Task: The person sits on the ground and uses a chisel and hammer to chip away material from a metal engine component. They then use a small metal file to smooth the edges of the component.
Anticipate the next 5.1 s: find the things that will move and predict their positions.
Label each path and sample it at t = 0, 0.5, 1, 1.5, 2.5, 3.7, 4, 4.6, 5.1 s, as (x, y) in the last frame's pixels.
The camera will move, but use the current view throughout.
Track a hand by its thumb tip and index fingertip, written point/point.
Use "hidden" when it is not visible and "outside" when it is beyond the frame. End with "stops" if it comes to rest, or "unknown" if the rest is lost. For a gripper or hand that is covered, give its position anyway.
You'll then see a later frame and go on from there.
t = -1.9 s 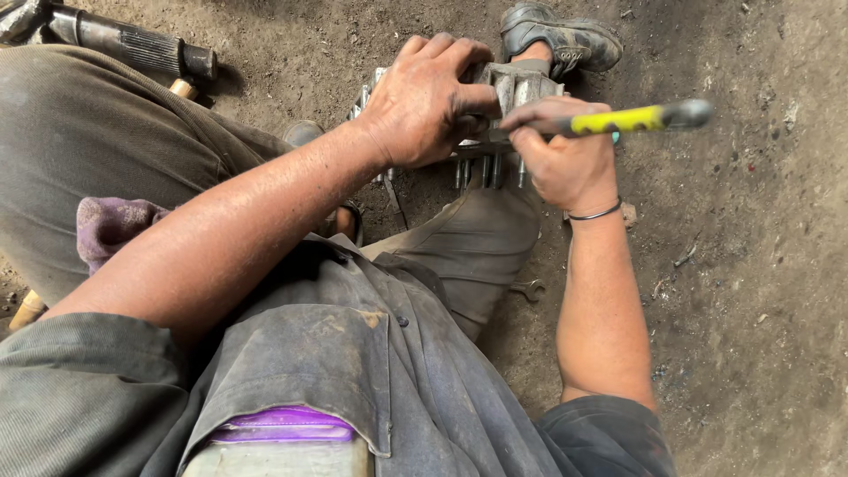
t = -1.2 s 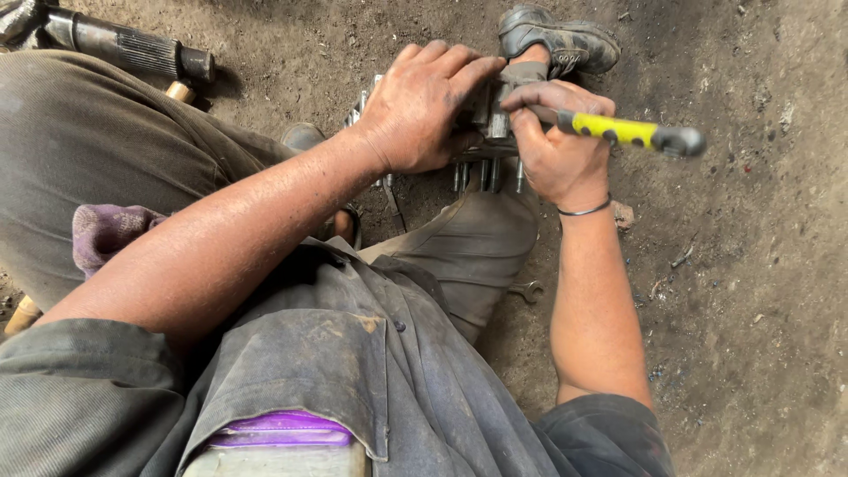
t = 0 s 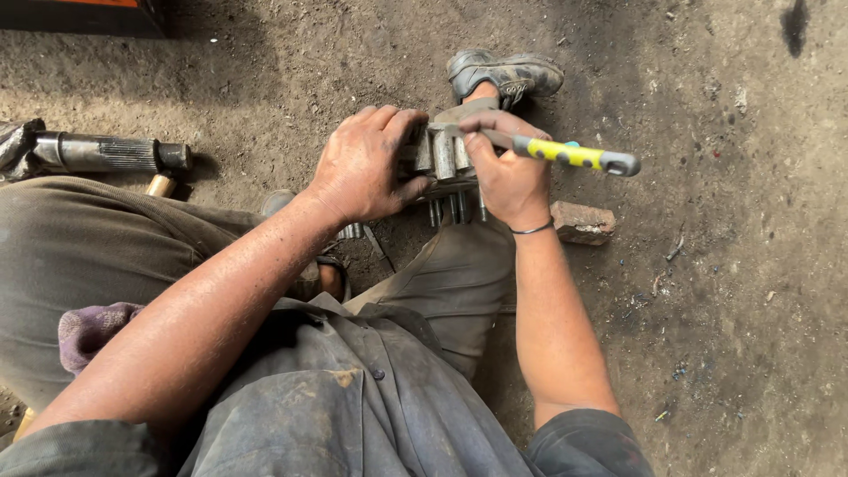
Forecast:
knife with yellow and grey handle: (527, 146) (522, 137) (535, 117) (526, 113) (551, 91) (538, 90) (526, 96) (521, 97) (495, 86)
cast metal engine housing with studs: (424, 159) (416, 159) (424, 144) (414, 151) (438, 131) (410, 141) (402, 151) (402, 155) (397, 156)
left hand: (422, 184)/(420, 112) (418, 180)/(412, 114) (424, 170)/(417, 99) (416, 170)/(410, 99) (434, 151)/(441, 74) (413, 164)/(414, 82) (410, 169)/(409, 89) (409, 174)/(406, 93) (406, 176)/(405, 97)
right hand: (472, 133)/(465, 127) (453, 129)/(452, 125) (466, 112)/(464, 109) (456, 113)/(454, 107) (471, 83)/(471, 78) (458, 106)/(454, 100) (443, 118)/(443, 110) (440, 119)/(441, 111) (431, 113)/(432, 117)

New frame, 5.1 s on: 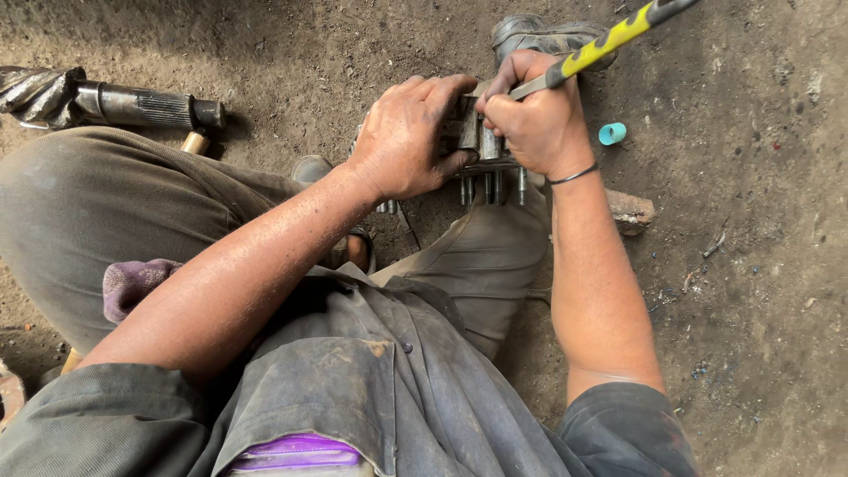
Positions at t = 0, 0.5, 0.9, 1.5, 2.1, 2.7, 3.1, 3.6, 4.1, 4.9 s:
knife with yellow and grey handle: (567, 69) (579, 70) (591, 65) (577, 52) (586, 88) (584, 96) (633, 107) (624, 68) (641, 57) (579, 146)
cast metal engine housing with studs: (456, 138) (450, 145) (451, 142) (450, 142) (458, 146) (457, 148) (460, 145) (475, 142) (493, 131) (509, 131)
left hand: (463, 158)/(471, 76) (465, 163)/(467, 82) (464, 163)/(468, 80) (464, 162)/(466, 79) (459, 169)/(474, 84) (458, 171)/(471, 86) (461, 170)/(470, 88) (489, 161)/(477, 88) (507, 162)/(506, 85) (512, 93)/(497, 79)
right hand: (495, 93)/(495, 99) (498, 97)/(498, 99) (508, 93)/(509, 91) (496, 85)/(498, 89) (500, 104)/(504, 109) (501, 109)/(501, 117) (536, 110)/(537, 114) (539, 74)/(539, 81) (547, 95)/(559, 88) (581, 154)/(587, 139)

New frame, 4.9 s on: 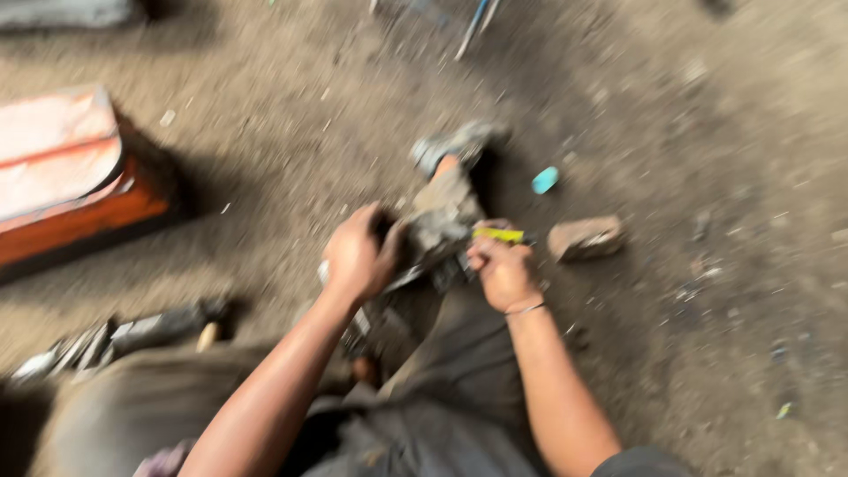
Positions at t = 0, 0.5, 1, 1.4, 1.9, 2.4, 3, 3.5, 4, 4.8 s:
knife with yellow and grey handle: (480, 232) (468, 253) (470, 260) (467, 252) (494, 269) (494, 240) (490, 238) (507, 268) (476, 268) (357, 286)
cast metal engine housing with studs: (413, 249) (412, 249) (415, 249) (413, 247) (416, 246) (410, 253) (399, 251) (399, 254) (351, 248) (307, 248)
left hand: (402, 226)/(389, 220) (399, 232)/(393, 228) (405, 240)/(399, 236) (399, 239)/(395, 236) (413, 275)/(413, 253) (416, 225)/(400, 207) (430, 210)/(406, 201) (433, 234)/(408, 216) (336, 204)/(334, 219) (226, 223)/(258, 234)
right hand: (483, 237)/(484, 225) (481, 257)/(482, 251) (485, 263)/(486, 256) (480, 253)/(481, 252) (513, 264)/(516, 264) (508, 240)/(513, 238) (507, 243)/(511, 234) (524, 259)/(531, 256) (492, 265)/(489, 263) (374, 297)/(360, 275)

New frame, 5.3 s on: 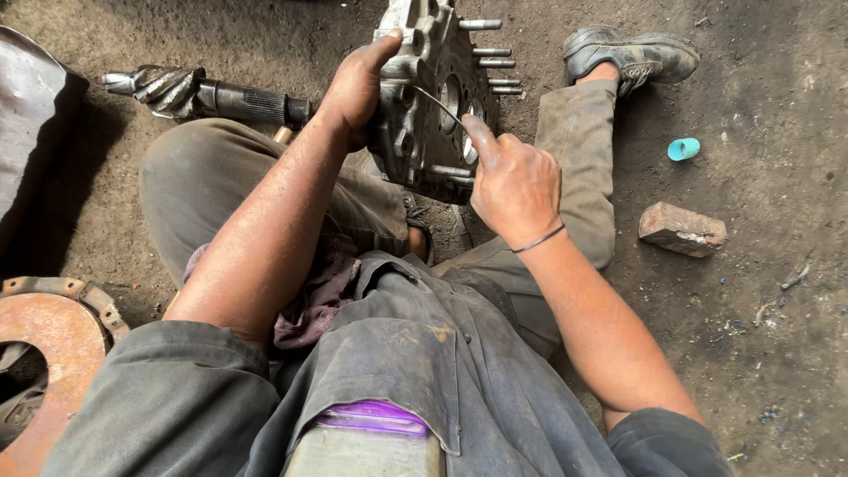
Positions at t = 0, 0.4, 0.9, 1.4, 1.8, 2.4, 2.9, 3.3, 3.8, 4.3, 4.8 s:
knife with yellow and grey handle: (474, 136) (500, 118) (510, 115) (508, 143) (475, 143) (471, 174) (482, 148) (474, 143) (481, 142) (484, 136) (485, 128)
cast metal engine housing with studs: (429, 99) (434, 92) (433, 98) (436, 99) (443, 94) (450, 96) (445, 93) (452, 92) (454, 94) (454, 93) (461, 91)
left hand: (390, 34)/(414, 53) (399, 28)/(434, 48) (402, 37)/(429, 54) (404, 44)/(423, 56) (410, 44)/(419, 59) (415, 45)/(426, 61) (410, 43)/(423, 54) (414, 44)/(425, 52) stops
right hand: (485, 158)/(467, 118) (468, 101)/(465, 89) (470, 97)/(460, 93) (445, 110)/(453, 110) (438, 127)/(448, 131) (443, 140)/(445, 147) (444, 129)/(438, 135) (450, 112)/(451, 126) (450, 117)/(452, 131) (443, 126)/(450, 127) (464, 107)/(459, 108)

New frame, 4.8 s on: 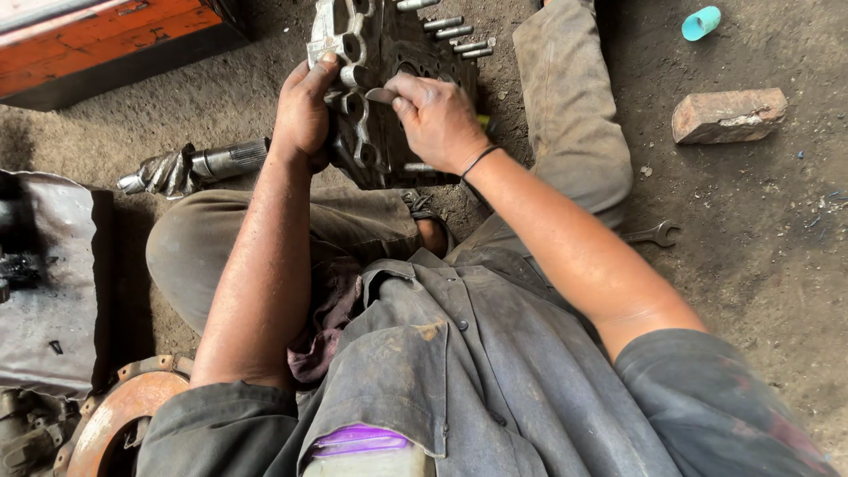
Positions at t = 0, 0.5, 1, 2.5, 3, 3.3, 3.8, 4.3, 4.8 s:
knife with yellow and grey handle: (427, 109) (413, 95) (419, 118) (415, 95) (416, 94) (406, 90) (412, 93) (420, 98) (421, 100)
right hand: (397, 97)/(394, 100) (392, 92)/(379, 80) (392, 105)/(385, 106) (396, 93)/(402, 90) (391, 91)/(400, 86) (383, 82)/(390, 82) (384, 76)/(389, 83) (392, 83)/(397, 86) (395, 86)/(400, 84)

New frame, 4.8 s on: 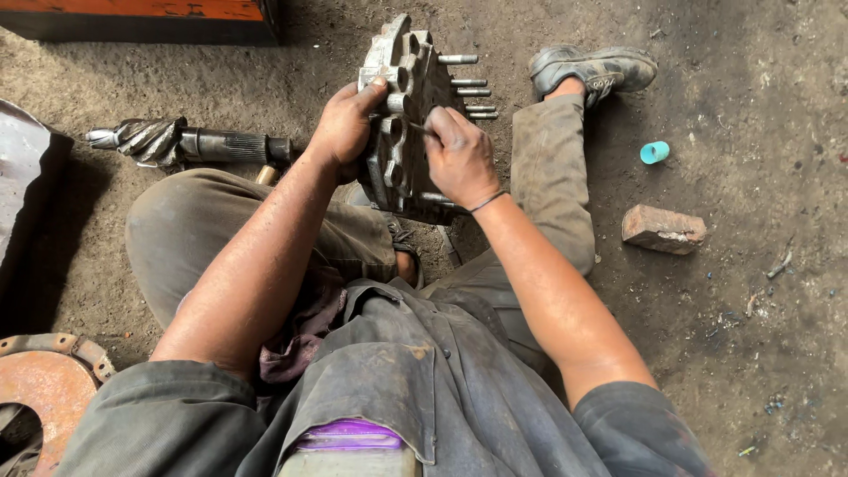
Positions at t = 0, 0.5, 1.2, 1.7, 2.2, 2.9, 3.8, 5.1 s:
knife with yellow and grey handle: (448, 146) (440, 135) (444, 147) (456, 154) (477, 253) (435, 225) (482, 246) (461, 273)
cast metal engine housing with studs: (415, 119) (411, 120) (412, 119) (418, 122) (408, 168) (412, 174) (450, 204) (432, 210)
left hand: (379, 78)/(390, 91) (377, 81)/(390, 93) (375, 83)/(388, 94) (366, 77)/(382, 95) (328, 158)/(353, 157) (340, 169)/(377, 168) (413, 241)/(418, 218) (378, 206)/(380, 223)
right hand: (428, 128)/(434, 128) (423, 119)/(428, 123) (417, 132)/(429, 130) (439, 136)/(442, 138) (461, 222)/(464, 218) (430, 191)/(424, 178) (473, 232)/(469, 216) (438, 262)/(434, 257)

